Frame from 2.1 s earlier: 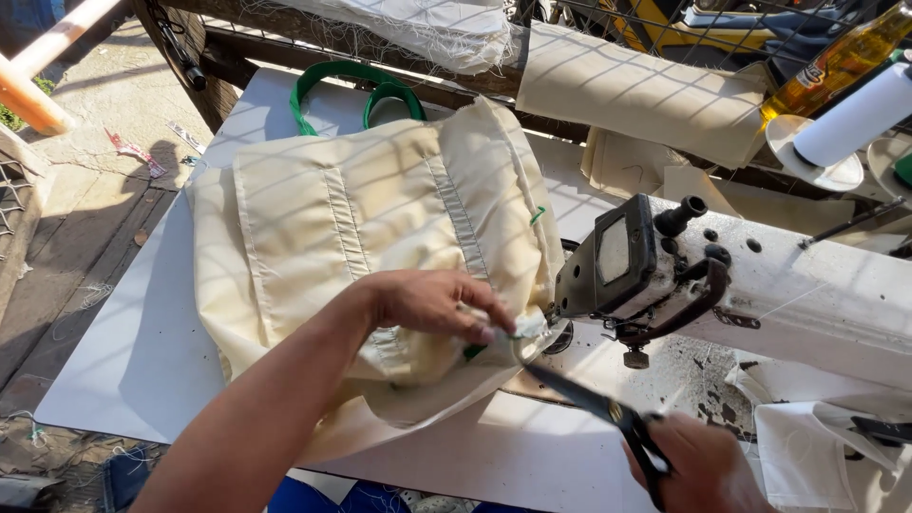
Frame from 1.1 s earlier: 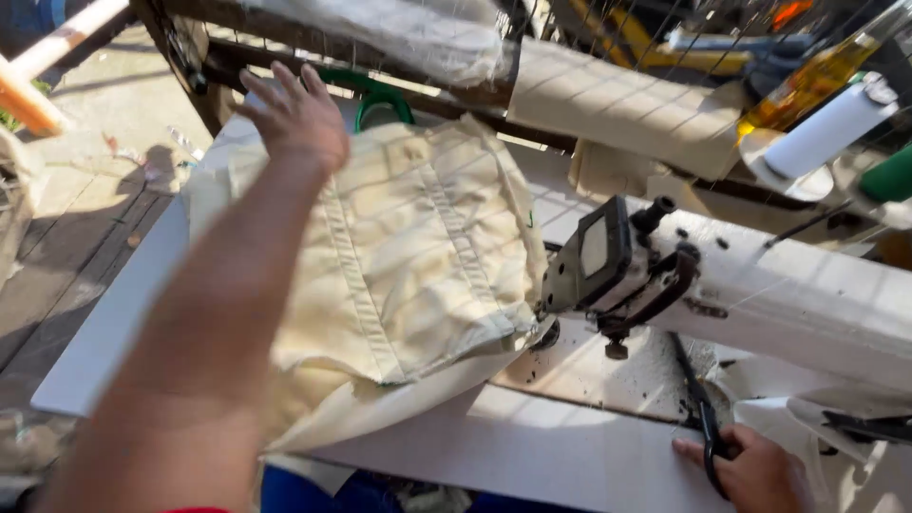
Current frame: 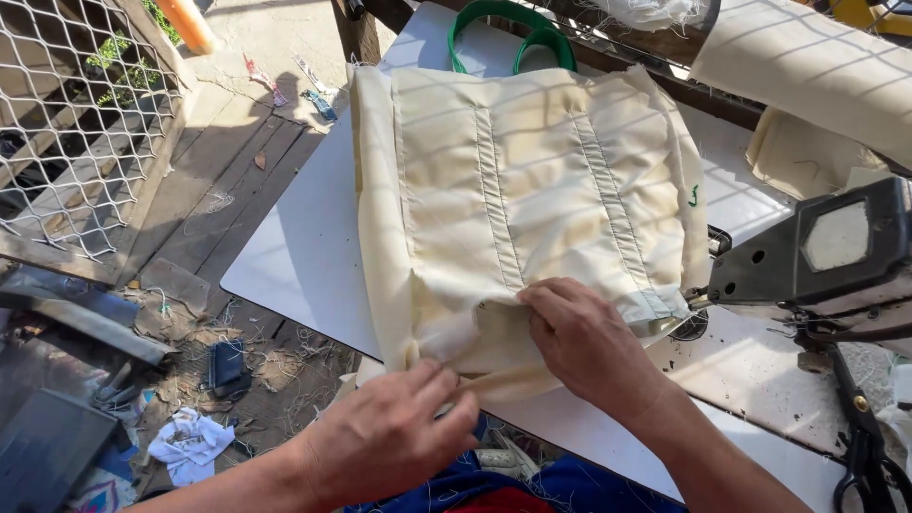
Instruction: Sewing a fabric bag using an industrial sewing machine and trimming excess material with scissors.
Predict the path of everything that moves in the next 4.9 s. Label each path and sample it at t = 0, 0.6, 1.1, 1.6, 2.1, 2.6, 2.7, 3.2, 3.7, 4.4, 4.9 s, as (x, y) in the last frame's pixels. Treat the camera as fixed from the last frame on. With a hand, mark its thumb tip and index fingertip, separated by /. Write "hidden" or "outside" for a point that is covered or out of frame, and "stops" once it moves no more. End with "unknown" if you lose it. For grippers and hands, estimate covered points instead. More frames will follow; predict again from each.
cream fabric bag with green handles: (527, 228) (522, 219) (499, 226) (497, 236) (487, 241) (484, 246) (483, 248) (472, 257) (461, 259) (473, 237) (498, 211)
left hand: (467, 410)/(469, 398) (419, 332)/(413, 337) (440, 343)/(412, 343) (430, 380)/(429, 364) (428, 406)/(409, 386) (437, 381)/(430, 384) (442, 383)/(437, 385) (445, 397)/(444, 397) (480, 437)/(483, 427) (664, 328)/(666, 302) (663, 303)/(677, 296)
right hand: (530, 310)/(520, 297) (556, 308)/(542, 311) (511, 359)/(488, 342) (464, 378)/(462, 380) (452, 384)/(440, 377) (531, 401)/(521, 380) (553, 414)/(533, 385) (621, 406)/(617, 374) (641, 396)/(637, 374) (667, 385)/(668, 376) (664, 383)/(652, 369)

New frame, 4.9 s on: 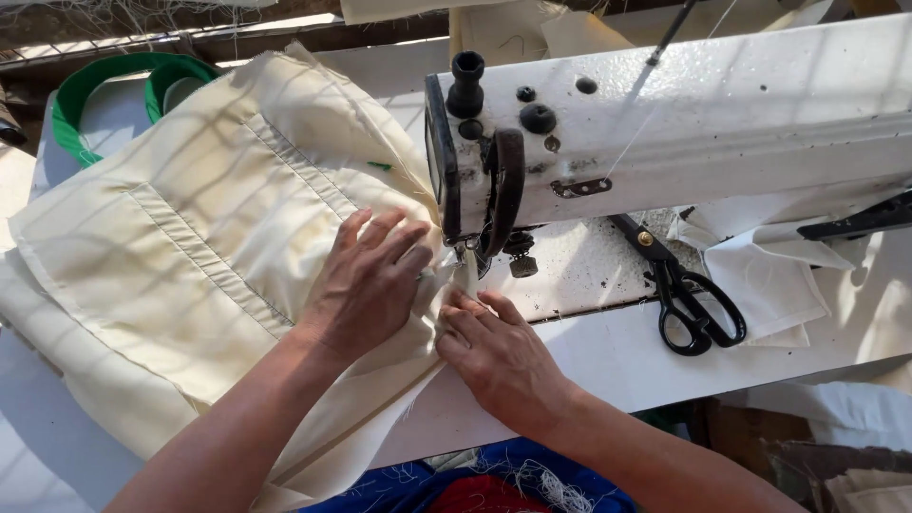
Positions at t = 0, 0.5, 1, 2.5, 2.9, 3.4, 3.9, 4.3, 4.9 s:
cream fabric bag with green handles: (235, 271) (251, 268) (255, 284) (267, 301) (266, 305) (275, 320) (265, 324) (236, 323) (237, 311)
left hand: (419, 269)/(426, 256) (406, 299)/(438, 284) (444, 308)/(447, 287) (453, 322)/(462, 301) (459, 314)/(454, 314) (451, 296)/(447, 302) (456, 289)/(449, 295) (446, 290)/(450, 295) (455, 297)/(455, 294)
right hand: (461, 342)/(441, 338) (460, 342)/(438, 339) (446, 343)/(443, 342) (467, 351)/(457, 343) (464, 350)/(454, 343) (452, 332)/(451, 327) (454, 328)/(446, 323) stops

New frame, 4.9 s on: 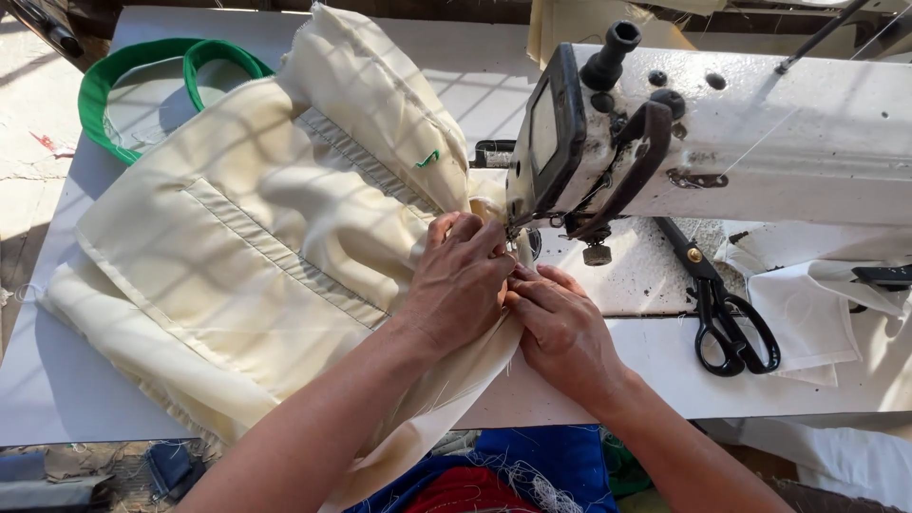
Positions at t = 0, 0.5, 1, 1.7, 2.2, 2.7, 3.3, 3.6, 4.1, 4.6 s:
cream fabric bag with green handles: (292, 249) (307, 260) (270, 287) (241, 312) (215, 324) (204, 337) (203, 327) (220, 323) (221, 324) (215, 332)
left hand: (504, 275)/(504, 272) (391, 441)/(369, 390) (362, 484)/(321, 471) outside outside outside outside (269, 496)/(250, 511) (268, 482)/(269, 491) outside
right hand: (513, 306)/(498, 296) (495, 361)/(466, 341) (369, 423)/(339, 414) (308, 424)/(337, 437) (259, 477)/(290, 477) outside (286, 506)/(276, 512) outside/(270, 453) (307, 488)/(297, 459) (330, 495)/(319, 487)

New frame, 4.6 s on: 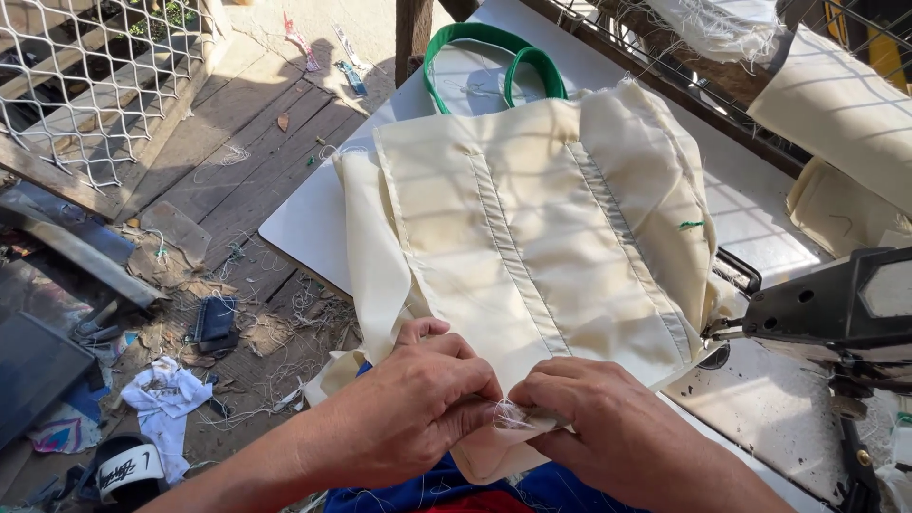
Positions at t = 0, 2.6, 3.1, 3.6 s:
cream fabric bag with green handles: (527, 256) (511, 313) (569, 326) (580, 324)
right hand: (529, 433)/(521, 421) outside outside outside

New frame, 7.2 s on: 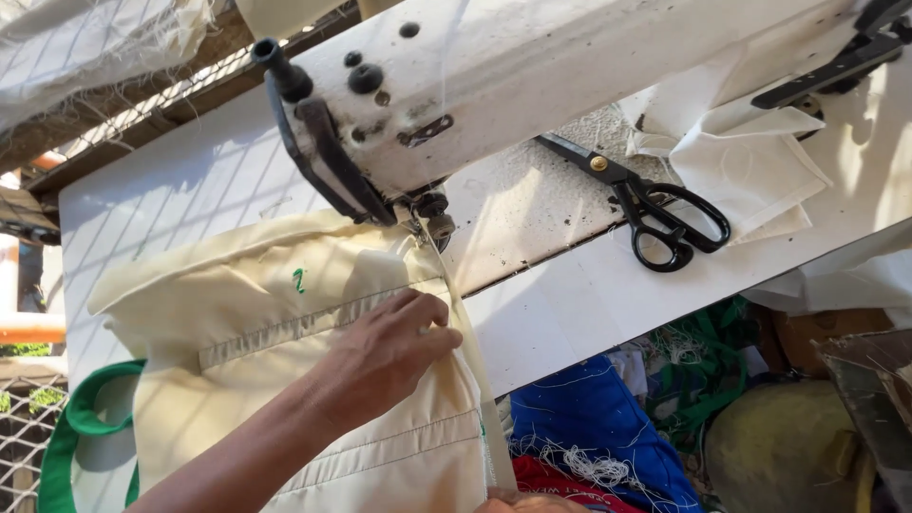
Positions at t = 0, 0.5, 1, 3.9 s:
cream fabric bag with green handles: (314, 385) (303, 396) (287, 409) (303, 369)
left hand: (428, 343)/(454, 338) (434, 358)/(426, 310) (413, 320)/(426, 303) (437, 301)/(427, 271)

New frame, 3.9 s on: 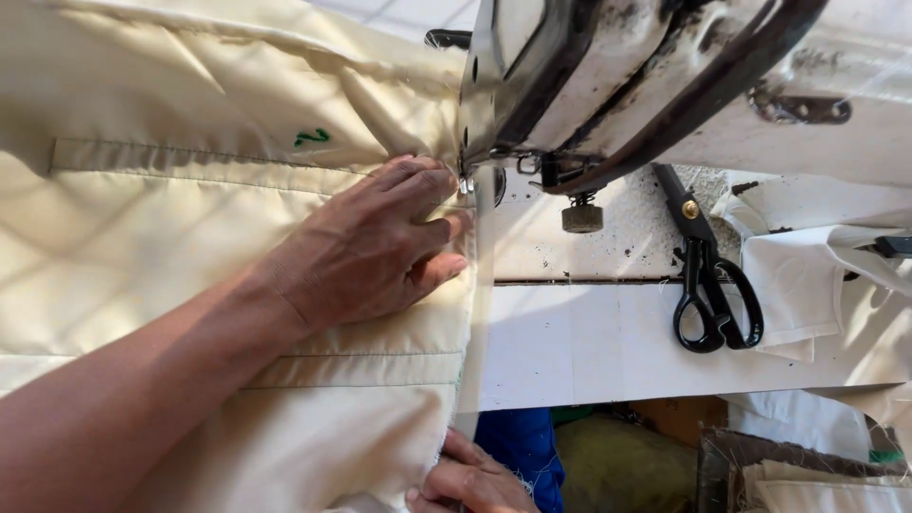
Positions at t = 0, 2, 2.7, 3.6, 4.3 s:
cream fabric bag with green handles: (235, 271) (216, 268) (212, 275) (206, 282) (197, 221)
left hand: (465, 267)/(465, 222) (450, 352)/(445, 373) (463, 389)/(429, 401) (438, 410)/(475, 404) (411, 365)/(464, 347)
right hand: (410, 495)/(425, 492) (456, 360)/(430, 368) (441, 492)/(436, 495) outside/(432, 504) (442, 458)/(425, 448)

